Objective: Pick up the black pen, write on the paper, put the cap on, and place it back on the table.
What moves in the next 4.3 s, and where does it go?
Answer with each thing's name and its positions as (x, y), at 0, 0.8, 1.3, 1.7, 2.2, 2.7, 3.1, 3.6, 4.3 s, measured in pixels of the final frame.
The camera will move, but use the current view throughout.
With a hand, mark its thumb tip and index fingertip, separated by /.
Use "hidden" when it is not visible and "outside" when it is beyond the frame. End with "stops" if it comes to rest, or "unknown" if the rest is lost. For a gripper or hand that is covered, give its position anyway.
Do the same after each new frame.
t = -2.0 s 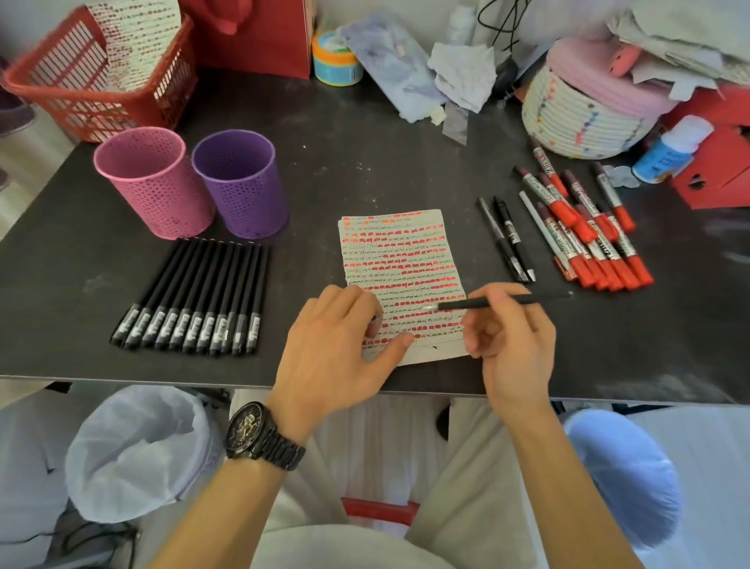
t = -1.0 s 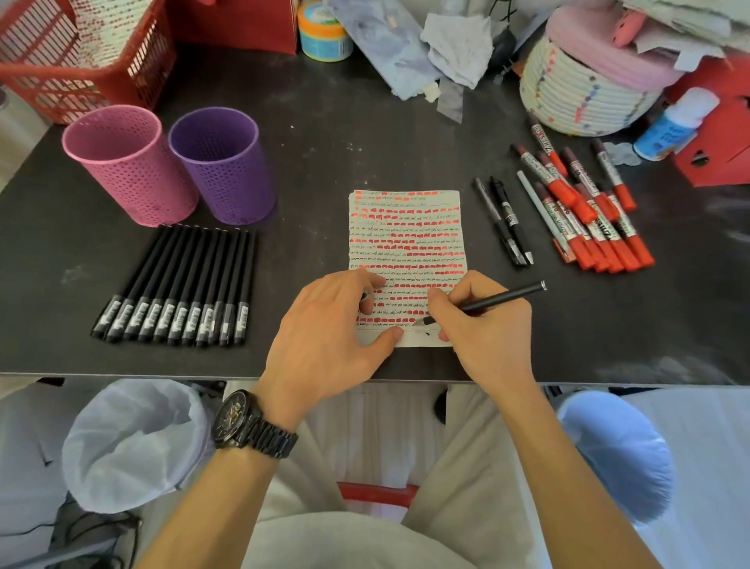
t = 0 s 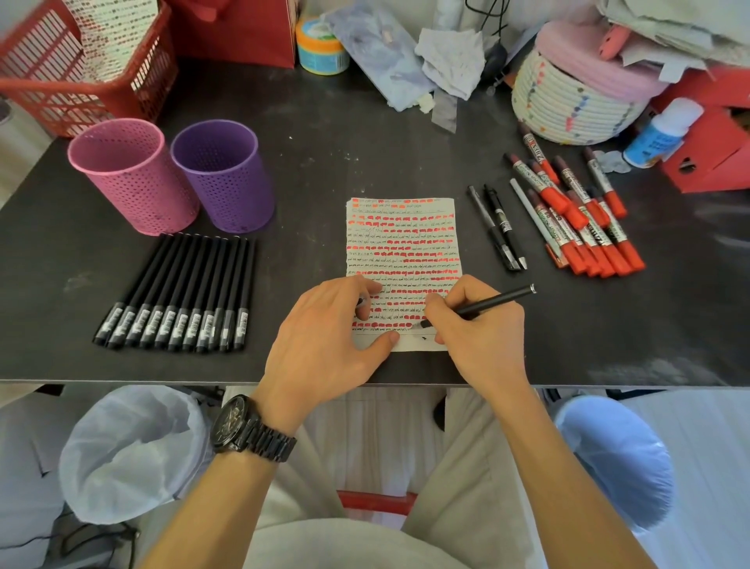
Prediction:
slim black capped pen: (476, 306) (496, 299) (475, 281) (459, 287) (429, 299) (92, 254) (118, 287) stops
left hand: (395, 337)/(365, 317) (371, 310)/(370, 306) (378, 305)/(380, 272) (384, 308)/(382, 294) (384, 314)/(390, 297) (73, 304)/(85, 285) (89, 302)/(104, 303) (167, 298)/(142, 268) (392, 292)/(394, 252)
right hand: (432, 295)/(445, 318) (447, 267)/(451, 285) (458, 278)/(455, 287) (448, 289)/(442, 290) (409, 308)/(403, 293) (414, 303)/(425, 289) (401, 308)/(420, 280) (403, 316)/(409, 292) (485, 250)/(480, 235)

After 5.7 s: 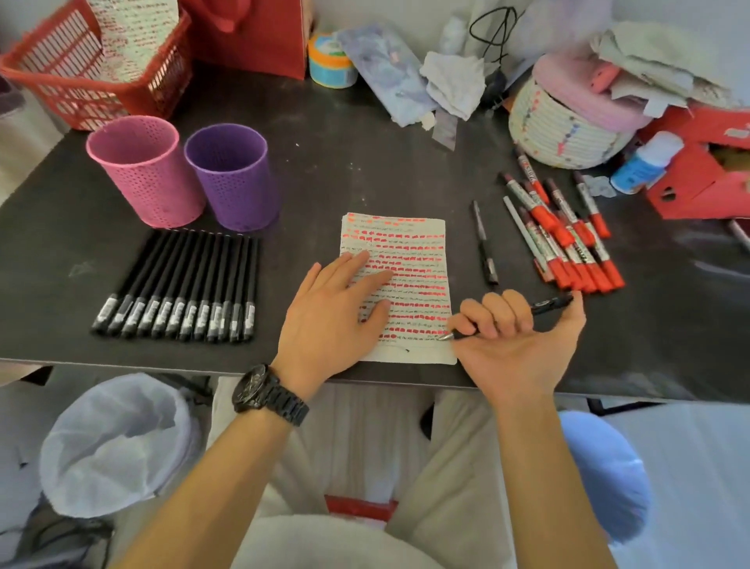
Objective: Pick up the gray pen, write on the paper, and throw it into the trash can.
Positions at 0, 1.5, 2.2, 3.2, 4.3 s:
black retractable pen: (516, 317) (469, 318) (472, 318) (537, 315) (557, 362)
left hand: (385, 299)/(389, 267) (387, 300)/(386, 268) (387, 301)/(386, 268) (385, 301)/(385, 270) (435, 292)/(428, 260)
right hand: (569, 288)/(519, 331) (420, 306)/(433, 331) (426, 308)/(435, 330) (615, 296)/(535, 328) (581, 378)/(513, 352)

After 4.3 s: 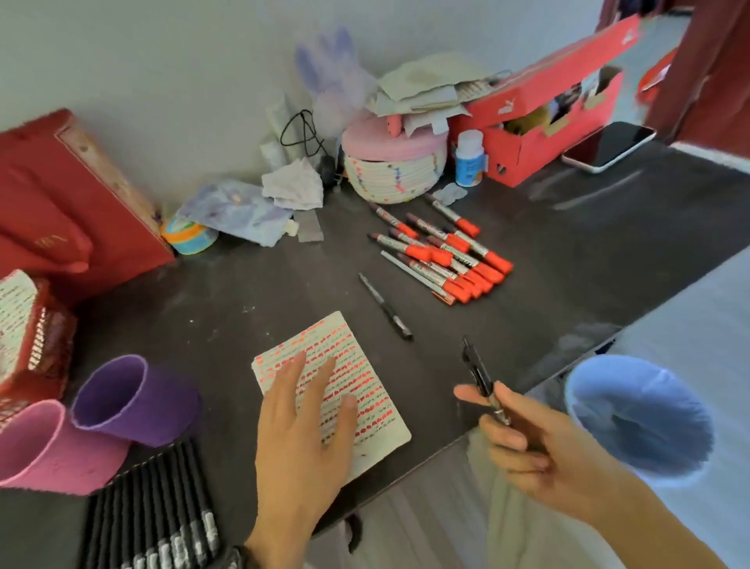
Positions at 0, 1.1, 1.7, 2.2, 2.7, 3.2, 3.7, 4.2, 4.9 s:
black retractable pen: (485, 382) (607, 424) (614, 423) (614, 423) hidden hidden hidden hidden hidden
clear gray pen with black grip: (386, 306) (386, 306) (386, 306) (386, 306) (386, 306) (390, 322) (376, 343) (369, 396) (387, 394)
left hand: (350, 394)/(335, 362) (563, 370)/(574, 324) (564, 368)/(574, 323) (564, 372)/(573, 328) (330, 409)/(328, 375) (306, 433)/(299, 402) (300, 431)/(290, 401) (329, 441)/(335, 422) (357, 474)/(337, 486)
right hand: (500, 397)/(451, 394) (615, 440)/(607, 437) (595, 462)/(607, 446) (643, 401)/(634, 405) (414, 345)/(407, 323) (399, 349)/(395, 342) (399, 365)/(378, 363) (338, 407)/(324, 416) (362, 394)/(359, 420)

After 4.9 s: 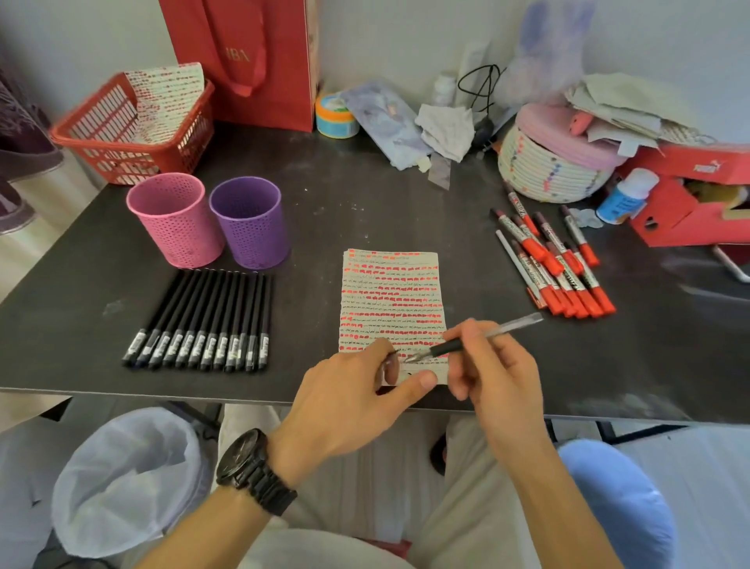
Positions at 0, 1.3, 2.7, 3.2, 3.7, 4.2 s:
clear gray pen with black grip: (475, 337) (466, 335) (483, 325) (454, 311) (478, 313) (445, 322)
left hand: (428, 376)/(389, 379) (384, 363)/(360, 349) (357, 329)/(359, 341) (362, 318)/(352, 300) (372, 335)/(371, 321) (382, 336)/(382, 325)
right hand: (466, 320)/(445, 340) (417, 326)/(423, 346) (436, 301)/(437, 327) (454, 332)/(478, 277) (467, 303)/(436, 312) (430, 323)/(434, 315)

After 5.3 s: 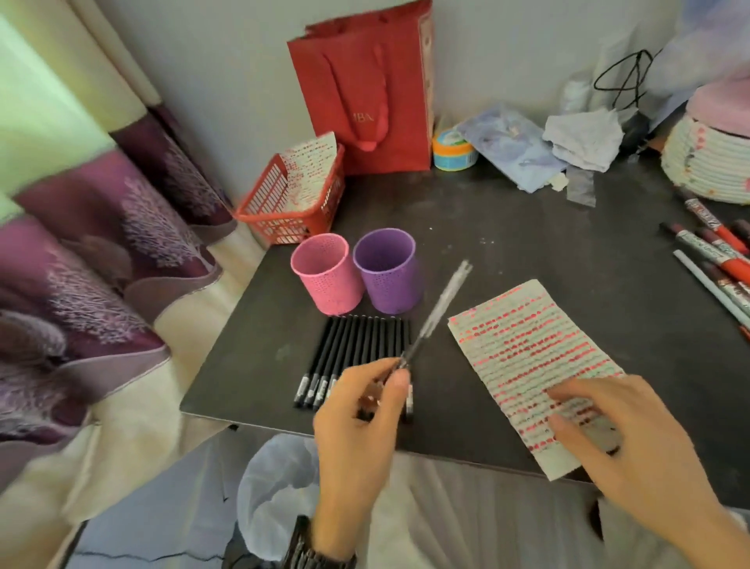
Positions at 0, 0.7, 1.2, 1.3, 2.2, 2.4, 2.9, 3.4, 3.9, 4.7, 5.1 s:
clear gray pen with black grip: (428, 328) (306, 354) (301, 363) stops
light gray pen with red cap: (714, 292) (714, 292) (714, 292) (714, 292) (701, 299) (696, 308) (624, 362) (609, 380) (659, 378) (670, 393) (655, 389)
paper with red and black writing: (541, 370) (537, 368) (535, 367) (539, 370) (551, 385) (553, 386) (553, 386) (553, 386) (559, 382) (553, 357) (553, 361)
left hand: (398, 375)/(400, 361) (287, 384)/(291, 371) (429, 370)/(421, 347) (509, 372)/(497, 348) (525, 380)/(534, 349) (527, 382)/(534, 352) (550, 382)/(542, 356) (558, 397)/(525, 411) (572, 414)/(520, 412) (563, 418)/(529, 380) (563, 420)/(527, 387)
right hand: (546, 411)/(550, 396) (540, 415)/(548, 380) (544, 404)/(538, 370) (548, 401)/(542, 377) (706, 311)/(727, 309) (701, 309)/(705, 310) (598, 368)/(596, 366) (585, 382)/(580, 383) (641, 370)/(631, 375) (594, 362)/(602, 387) (587, 371)/(602, 404)

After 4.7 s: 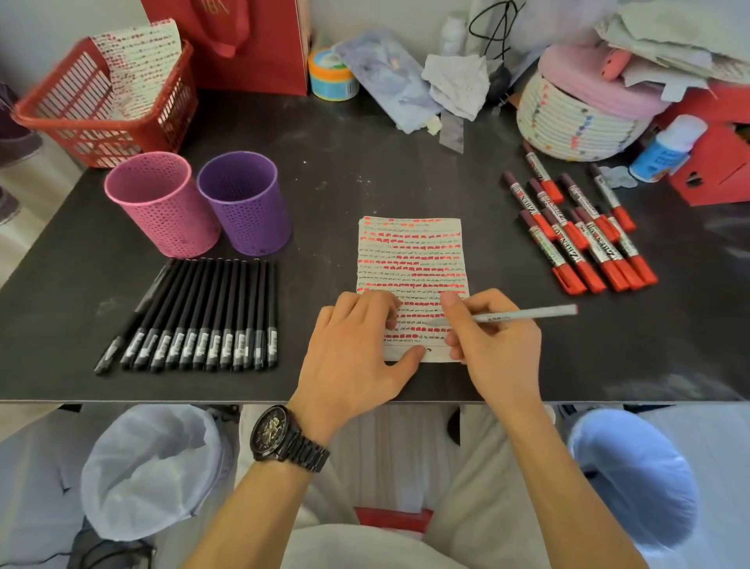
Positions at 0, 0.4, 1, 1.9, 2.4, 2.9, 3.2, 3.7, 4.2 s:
light gray pen with red cap: (504, 316) (494, 314) (493, 315) (502, 316) (506, 317) (526, 315) (505, 316) (496, 316) (463, 315)
left hand: (422, 348)/(395, 316) (422, 350)/(391, 322) (420, 349)/(391, 323) (415, 341)/(386, 324) (409, 333)/(385, 317) (387, 314)/(387, 310) (388, 317)/(389, 275) (399, 321)/(393, 306) (400, 327)/(396, 316)
right hand: (449, 294)/(454, 316) (444, 304)/(454, 331) (443, 305)/(451, 329) (456, 304)/(462, 333) (460, 306)/(469, 338) (508, 286)/(476, 312) (484, 300)/(482, 309) (480, 299)/(478, 311) (460, 297)/(464, 298)

